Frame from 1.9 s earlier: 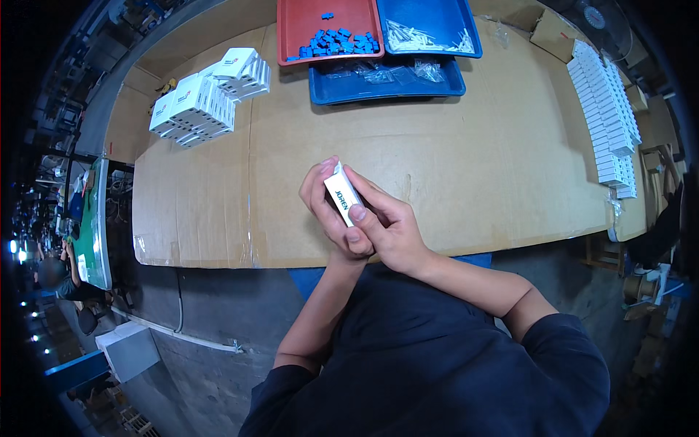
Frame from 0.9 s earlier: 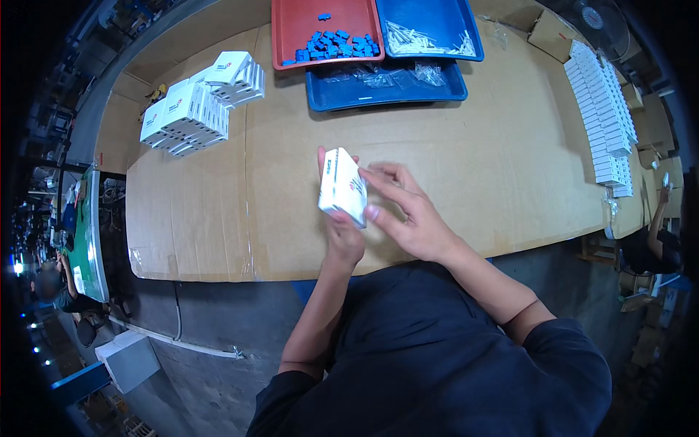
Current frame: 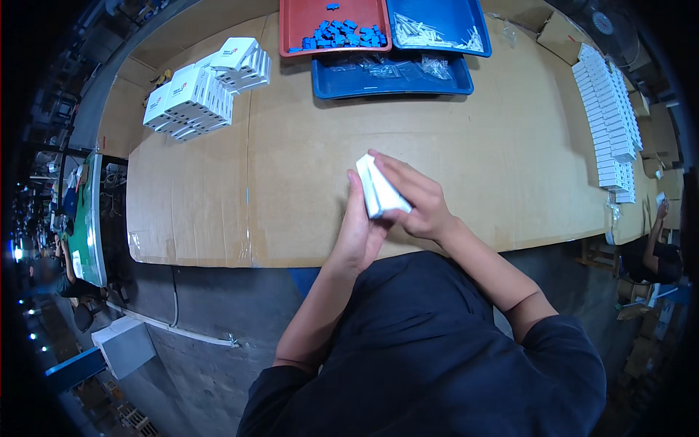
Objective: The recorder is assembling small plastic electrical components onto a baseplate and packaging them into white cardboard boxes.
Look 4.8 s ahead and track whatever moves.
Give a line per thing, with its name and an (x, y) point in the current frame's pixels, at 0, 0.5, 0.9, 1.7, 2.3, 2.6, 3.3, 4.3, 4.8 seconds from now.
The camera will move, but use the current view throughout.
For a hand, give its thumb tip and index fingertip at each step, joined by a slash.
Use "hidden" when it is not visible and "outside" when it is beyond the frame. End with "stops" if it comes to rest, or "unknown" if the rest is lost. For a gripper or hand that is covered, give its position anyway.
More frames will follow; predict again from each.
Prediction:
white square plastic baseplate: (368, 188) (343, 177) (348, 178) (351, 178) (356, 172) (364, 178) (357, 183) (359, 211) (346, 188)
white square plastic cover: (387, 190) (366, 186) (374, 189) (370, 180) (391, 187) (406, 198) (393, 197) (388, 209) (376, 191)
left hand: (351, 174)/(387, 164) (342, 173)/(364, 162) (349, 173)/(364, 171) (351, 168)/(358, 162) (348, 181)/(341, 139) (350, 205)/(345, 139) (348, 206)/(338, 145) (360, 234)/(338, 167) (318, 193)/(342, 153)
right hand: (378, 220)/(377, 169) (379, 209)/(368, 170) (380, 207)/(369, 177) (387, 174)/(374, 170) (372, 203)/(371, 163) (378, 217)/(377, 174) (373, 216)/(371, 178) (368, 211)/(358, 174) (369, 224)/(370, 162)

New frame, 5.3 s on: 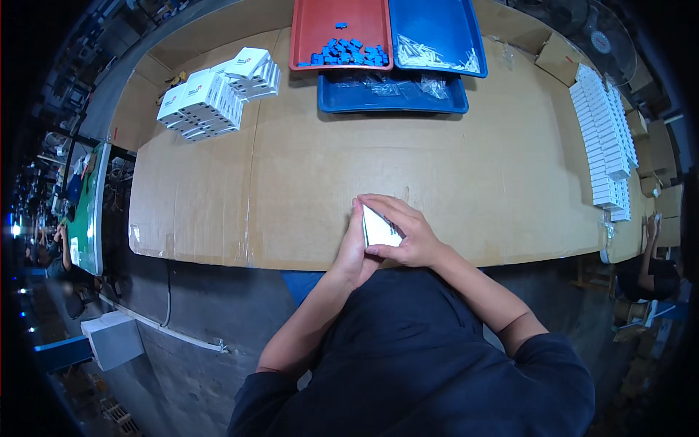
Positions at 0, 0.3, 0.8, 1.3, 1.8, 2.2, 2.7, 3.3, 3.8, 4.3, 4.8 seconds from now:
white square plastic baseplate: (368, 229) (379, 217) (361, 198) (360, 171) stops
white square plastic cover: (382, 228) (411, 183) (426, 202) (413, 176) stops
small clear plastic bag: hidden hidden hidden hidden (382, 88) (383, 108) (372, 164) (382, 179) (387, 172) (390, 168) (379, 163)
left hand: (351, 199)/(387, 200) (350, 191)/(390, 192) (349, 221)/(344, 192) (382, 221)/(373, 187) (380, 221)/(367, 186) (354, 181)/(346, 162) (354, 157)/(359, 160) (356, 171)/(363, 172) (335, 163)/(337, 164) (383, 189)/(378, 176) (377, 184)/(372, 182)
right hand: (368, 255)/(364, 201) (412, 187)/(402, 156) (422, 224)/(429, 212) (405, 202)/(412, 183) (376, 110)/(391, 105) (395, 117)/(393, 115) (413, 156)/(410, 137) (399, 164)/(389, 157) (394, 173)/(391, 170) (392, 175)/(388, 175) (389, 171)/(391, 164)

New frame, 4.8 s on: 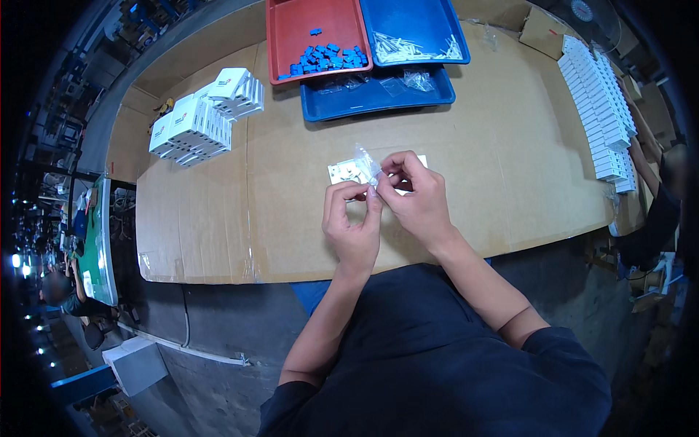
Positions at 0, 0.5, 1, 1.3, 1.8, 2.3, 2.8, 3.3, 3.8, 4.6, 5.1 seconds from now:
small clear plastic bag: (368, 168) (359, 184) (366, 194) (366, 203) (359, 205) (381, 229) (386, 235) (373, 226) (374, 223) (395, 176) (402, 179)
small white plastic rod: hidden hidden hidden hidden hidden hidden hidden hidden (442, 58) (414, 142) (401, 164)
left hand: (369, 189)/(364, 188) (351, 183)/(364, 184) (345, 183)/(354, 181) (379, 208)/(357, 171) (377, 208)/(368, 188) (372, 204)/(391, 211) (379, 214)/(398, 222) (360, 206)/(387, 213) (360, 204)/(387, 212) (378, 157)/(405, 163) (386, 157)/(410, 166)
right hand: (379, 175)/(381, 168) (384, 185)/(379, 177) (377, 189)/(372, 186) (378, 190)/(370, 188) (387, 182)/(372, 177) (378, 198)/(362, 216) (385, 214)/(381, 219) (453, 51)/(451, 50) (445, 48)/(443, 44) (419, 137)/(416, 134) (408, 164)/(404, 164)

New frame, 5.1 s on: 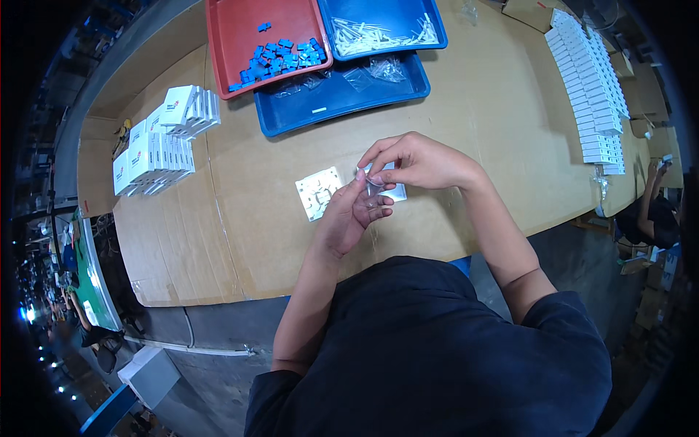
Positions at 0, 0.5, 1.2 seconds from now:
small white plastic rod: (371, 181) (373, 204) (365, 219)
left hand: (355, 170)/(382, 174) (354, 171)/(381, 169) (352, 187)/(382, 187)
right hand: (379, 182)/(375, 180) (359, 184)/(361, 193) (392, 91)/(387, 92)

